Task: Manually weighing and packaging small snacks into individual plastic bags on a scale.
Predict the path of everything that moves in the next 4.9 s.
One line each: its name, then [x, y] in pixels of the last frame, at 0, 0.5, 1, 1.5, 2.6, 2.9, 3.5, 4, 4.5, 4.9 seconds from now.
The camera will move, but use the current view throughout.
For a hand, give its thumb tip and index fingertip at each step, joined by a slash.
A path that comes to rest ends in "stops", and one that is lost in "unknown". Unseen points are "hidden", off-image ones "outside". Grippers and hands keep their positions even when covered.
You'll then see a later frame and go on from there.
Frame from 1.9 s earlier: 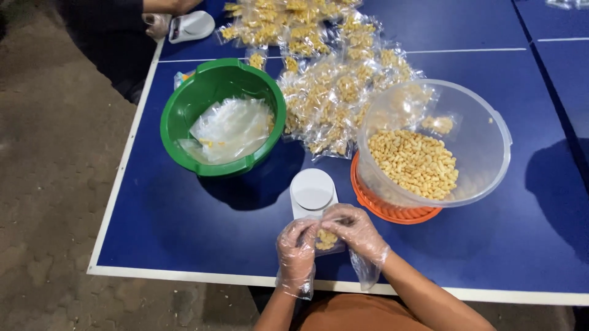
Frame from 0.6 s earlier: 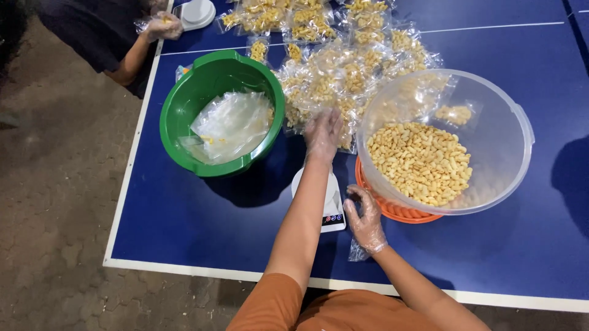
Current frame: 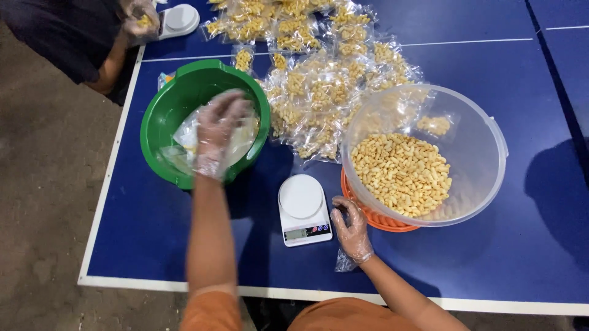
small clear plastic bag: hidden hidden [201, 131] [183, 128] [287, 229] [265, 266] [264, 247] [269, 219] [268, 206] [266, 200]
left hand: [245, 108]/[242, 97] [212, 159]/[202, 140] [199, 142]/[192, 123] [166, 122]/[166, 117] [293, 258]/[248, 214] [274, 278]/[253, 248] [278, 251]/[262, 232] [279, 218]/[266, 207] [279, 201]/[270, 196] [281, 195]/[270, 196]
right hand: [333, 211]/[334, 202] [332, 211]/[329, 207] [333, 212]/[328, 210] [332, 211]/[329, 208] [277, 258]/[275, 205] [265, 286]/[253, 245] [260, 269]/[265, 254] [267, 222]/[270, 222] [280, 217]/[269, 206] [350, 159]/[365, 167]

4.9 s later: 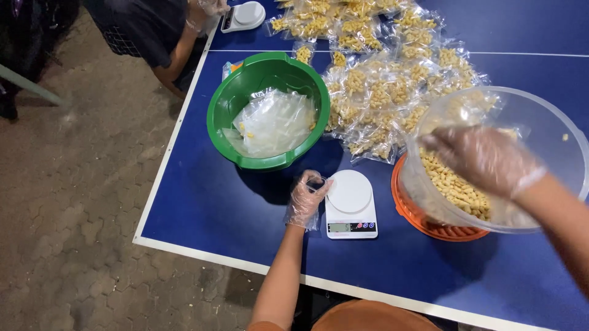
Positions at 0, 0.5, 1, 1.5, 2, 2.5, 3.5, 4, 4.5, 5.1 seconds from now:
small clear plastic bag: [315, 185] [315, 182] [316, 182] [314, 184] [315, 195] [314, 193] [314, 193] [313, 192] [306, 191] [292, 180]
left hand: [330, 182]/[320, 181] [329, 178]/[320, 176] [329, 179]/[321, 176] [327, 182]/[318, 172] [327, 191]/[319, 181] [325, 190]/[318, 182] [327, 195]/[314, 179] [326, 194]/[313, 176] [325, 191]/[311, 177] [311, 168]/[295, 164]
right hand: [422, 146]/[431, 159] [451, 190]/[434, 183] [441, 179]/[425, 174] [440, 168]/[443, 175] [472, 181]/[476, 183] [482, 185]/[473, 175] [319, 191]/[319, 188] [320, 193]/[318, 192] [299, 191]/[298, 175] [321, 259]/[307, 240]

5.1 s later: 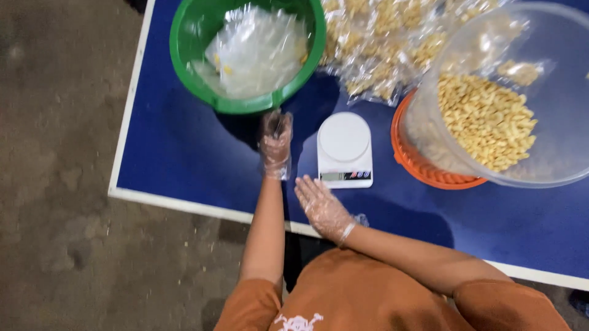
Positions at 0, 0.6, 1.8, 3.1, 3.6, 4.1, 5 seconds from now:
small clear plastic bag: [277, 125] [252, 138] [297, 172] [301, 140] [301, 140] [296, 139] [291, 141]
left hand: [299, 111]/[280, 107] [266, 130]/[254, 125] [312, 162]/[301, 157] [315, 134]/[305, 122] [315, 134]/[305, 125] [311, 138]/[294, 122] [309, 127]/[296, 120]
right hand: [309, 209]/[295, 190] [326, 236]/[310, 230] [386, 184]/[374, 172] [477, 141]/[476, 128] [472, 78]/[448, 65] [301, 126]/[297, 126] [298, 139]/[292, 142]

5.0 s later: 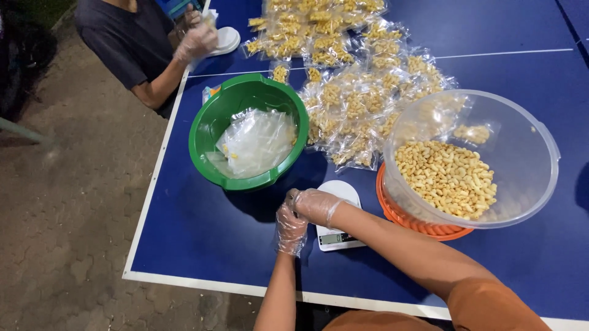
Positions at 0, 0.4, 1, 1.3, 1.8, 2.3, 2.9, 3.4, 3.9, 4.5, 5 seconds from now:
small clear plastic bag: [294, 208] [297, 210] [308, 211] [309, 210] [311, 209] [308, 192] [367, 194] [368, 198] [356, 226] [336, 269] [347, 245]
left hand: [308, 194]/[296, 190] [310, 201]/[300, 193] [326, 207]/[314, 200] [326, 208]/[315, 199] [328, 207]/[317, 200] [325, 190]/[313, 174] [386, 199]/[370, 175] [390, 207]/[371, 178] [384, 237]/[367, 196] [348, 281]/[351, 241] [342, 231]/[343, 226]
right hand: [300, 205]/[295, 209] [302, 200]/[295, 202] [388, 170]/[386, 162] [447, 205]/[418, 186] [454, 203]/[446, 211] [427, 172]/[422, 178] [372, 188]/[363, 187] [372, 208]/[364, 197] [369, 230]/[358, 222] [338, 280]/[336, 282] [338, 228]/[341, 209]

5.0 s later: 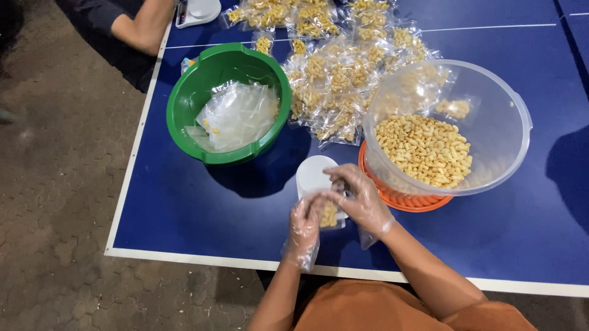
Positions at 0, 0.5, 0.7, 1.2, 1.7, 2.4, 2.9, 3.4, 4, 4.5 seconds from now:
small clear plastic bag: [329, 211] [337, 177] [338, 177] [315, 172] [317, 169] [317, 169] [317, 169] [314, 196] [315, 222] [286, 212]
left hand: [324, 197]/[326, 193] [319, 153]/[322, 155] [322, 153]/[324, 156] [293, 150]/[296, 149] [297, 159]/[295, 159] [283, 159]/[288, 155] [290, 161]/[292, 157] [289, 179]/[293, 181] [300, 209]/[290, 195] [302, 210]/[288, 198]
right hand: [320, 194]/[323, 176] [323, 156]/[329, 147] [326, 153]/[330, 146] [327, 170]/[334, 151] [336, 178]/[341, 160] [344, 172]/[340, 163] [341, 173]/[337, 167] [336, 189]/[335, 182] [318, 212]/[318, 209] [314, 210]/[303, 191]

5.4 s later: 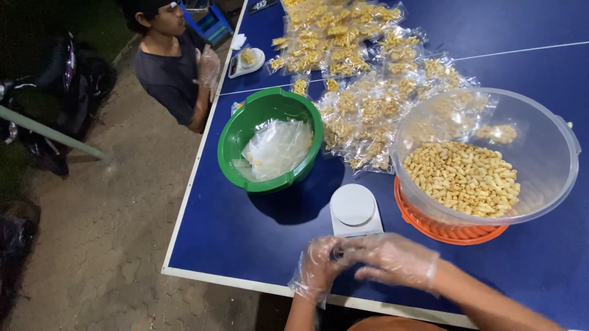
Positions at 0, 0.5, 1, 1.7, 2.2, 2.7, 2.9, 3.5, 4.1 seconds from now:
small clear plastic bag: [335, 254] [320, 223] [324, 211] [323, 213] [352, 190] [362, 197] [357, 206] [313, 225] [346, 208]
left hand: [356, 256]/[349, 243] [333, 223]/[320, 214] [336, 209]/[325, 198] [338, 210]/[329, 201] [378, 193]/[362, 177] [387, 196]/[372, 181] [384, 207]/[371, 190] [302, 218]/[295, 194] [320, 202]/[311, 186]
right hand: [356, 276]/[341, 263] [457, 197]/[448, 188] [488, 203]/[473, 201] [456, 175]/[447, 166] [366, 179]/[355, 170] [373, 187]/[360, 187] [373, 183]/[363, 173] [413, 207]/[406, 194] [362, 215]/[362, 198]

